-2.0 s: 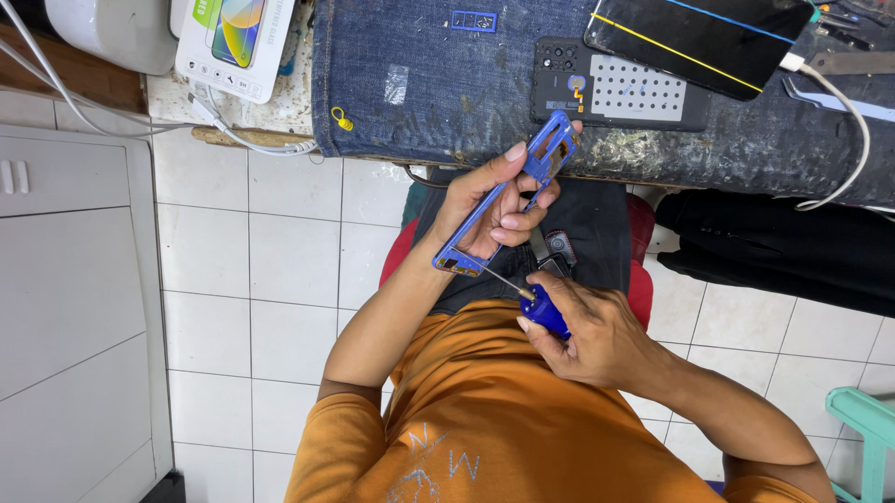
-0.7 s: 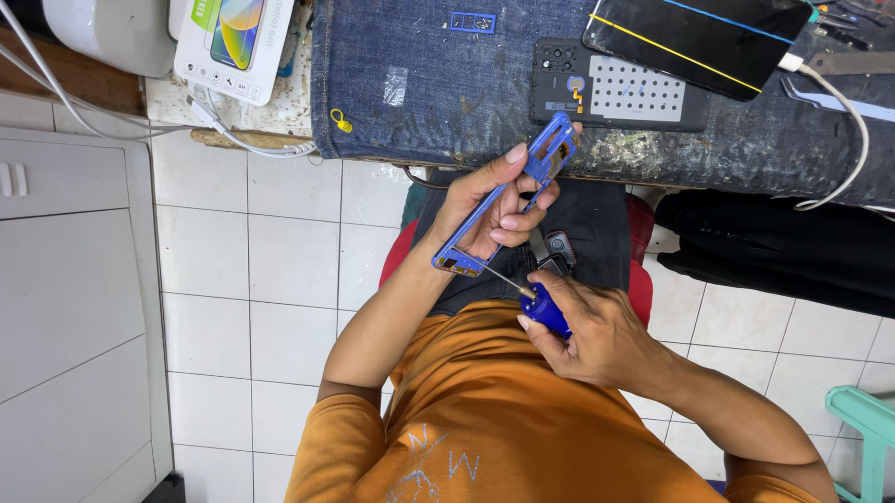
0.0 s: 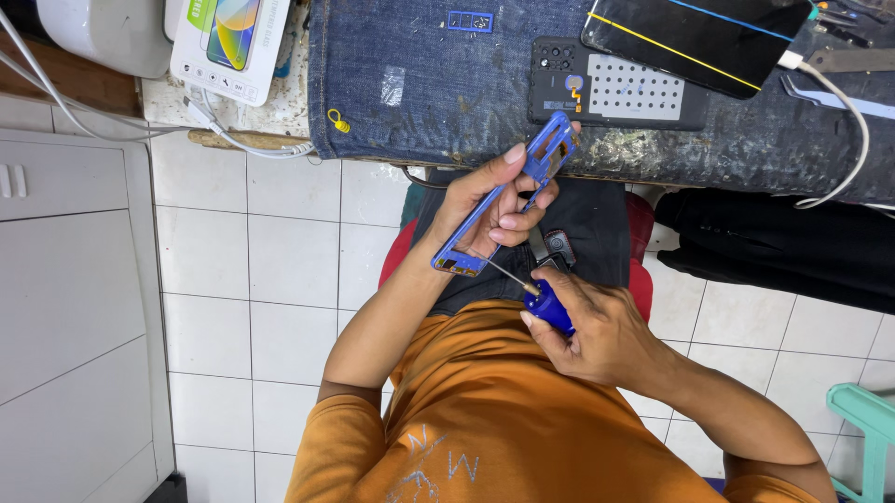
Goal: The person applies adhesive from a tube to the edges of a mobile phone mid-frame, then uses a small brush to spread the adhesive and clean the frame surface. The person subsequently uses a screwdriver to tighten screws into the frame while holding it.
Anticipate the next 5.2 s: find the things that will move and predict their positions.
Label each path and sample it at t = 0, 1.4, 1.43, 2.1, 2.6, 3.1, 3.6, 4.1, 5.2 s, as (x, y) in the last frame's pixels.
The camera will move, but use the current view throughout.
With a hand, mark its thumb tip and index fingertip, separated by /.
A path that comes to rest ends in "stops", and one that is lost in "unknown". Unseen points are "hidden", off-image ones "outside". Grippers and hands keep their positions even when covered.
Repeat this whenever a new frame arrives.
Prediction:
blue phone mid-frame: (503, 194) (488, 174) (485, 171) (484, 168) (486, 171) (482, 166) (472, 223) (487, 283) (463, 213)
blue electric screwdriver-like tool: (547, 305) (543, 372) (546, 369) (566, 317) (555, 320) (554, 323) (608, 259) (606, 210) (572, 259)
left hand: (512, 150)/(567, 145) (446, 104)/(558, 101) (439, 100)/(553, 94) (425, 94)/(551, 88) (444, 93)/(560, 95) (431, 97)/(548, 85) (419, 248)/(464, 127) (523, 274)/(577, 195) (477, 214)/(549, 139)
right hand: (527, 318)/(537, 272) (533, 401)/(511, 348) (534, 397)/(513, 344) (547, 331)/(553, 288) (532, 332)/(541, 292) (536, 338)/(542, 298) (569, 256)/(589, 225) (564, 233)/(580, 203) (559, 265)/(561, 241)

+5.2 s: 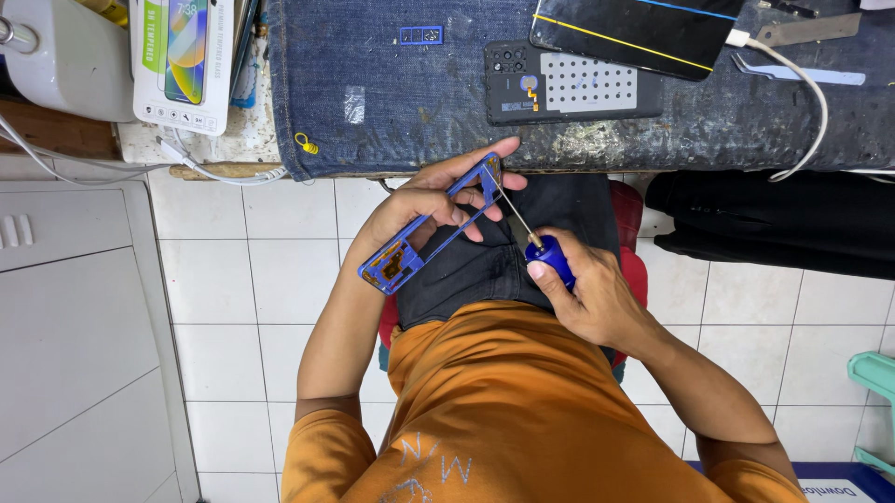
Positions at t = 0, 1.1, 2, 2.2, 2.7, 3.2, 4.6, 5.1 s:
blue electric screwdriver-like tool: (547, 258) (544, 261) (543, 262) (545, 261) (536, 264) (539, 260) (523, 275) (522, 279)
left hand: (444, 223)/(510, 143) (445, 222)/(511, 146) (449, 220)/(514, 144) (450, 223)/(511, 143) (458, 208)/(513, 140) (464, 150)/(514, 142) stops
right hand: (533, 265)/(535, 241) (530, 268)/(534, 242) (530, 268)/(533, 241) (532, 267)/(534, 242) (522, 273)/(528, 242) (523, 267)/(530, 240) (509, 285)/(514, 252) (505, 290)/(512, 254)

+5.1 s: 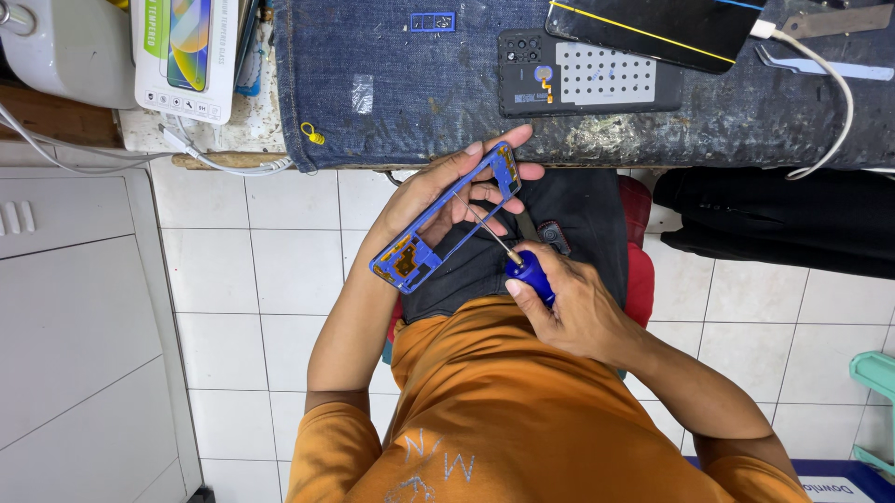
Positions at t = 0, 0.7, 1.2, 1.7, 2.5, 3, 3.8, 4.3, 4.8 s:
blue phone mid-frame: (446, 218) (449, 217) (450, 219) (450, 220) (438, 223) (467, 255) (483, 256) (477, 224) (488, 197)
blue electric screwdriver-like tool: (529, 275) (534, 276) (525, 291) (522, 291) (583, 306) (776, 3) hidden hidden hidden
flat metal scraper blade: (835, 21) (835, 21) (835, 21) (835, 21) (835, 21) (835, 21) (826, 12) outside (489, 218)
left hand: (476, 143)/(525, 133) (478, 142)/(524, 132) (479, 144)/(524, 132) (480, 144)/(524, 132) (462, 138)/(515, 126) (483, 184)/(542, 184) (488, 194)/(547, 187) (470, 154)/(540, 131) (483, 130)/(545, 96)
right hand: (512, 286)/(519, 250) (518, 290)/(522, 258) (509, 304)/(512, 269) (506, 306)/(508, 271) (563, 312)/(567, 266) (724, 32)/outside outside (856, 118)/(870, 111) (505, 212)/(496, 187)

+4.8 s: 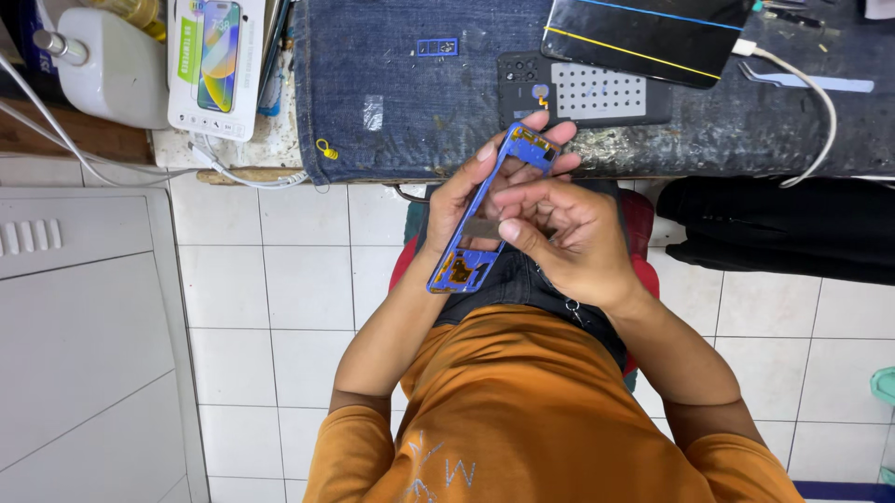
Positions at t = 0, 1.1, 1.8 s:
flat metal scraper blade: (495, 229) (510, 198) (507, 207)
right hand: (508, 222)/(499, 199) (517, 199)/(514, 190) (514, 207)/(510, 195)

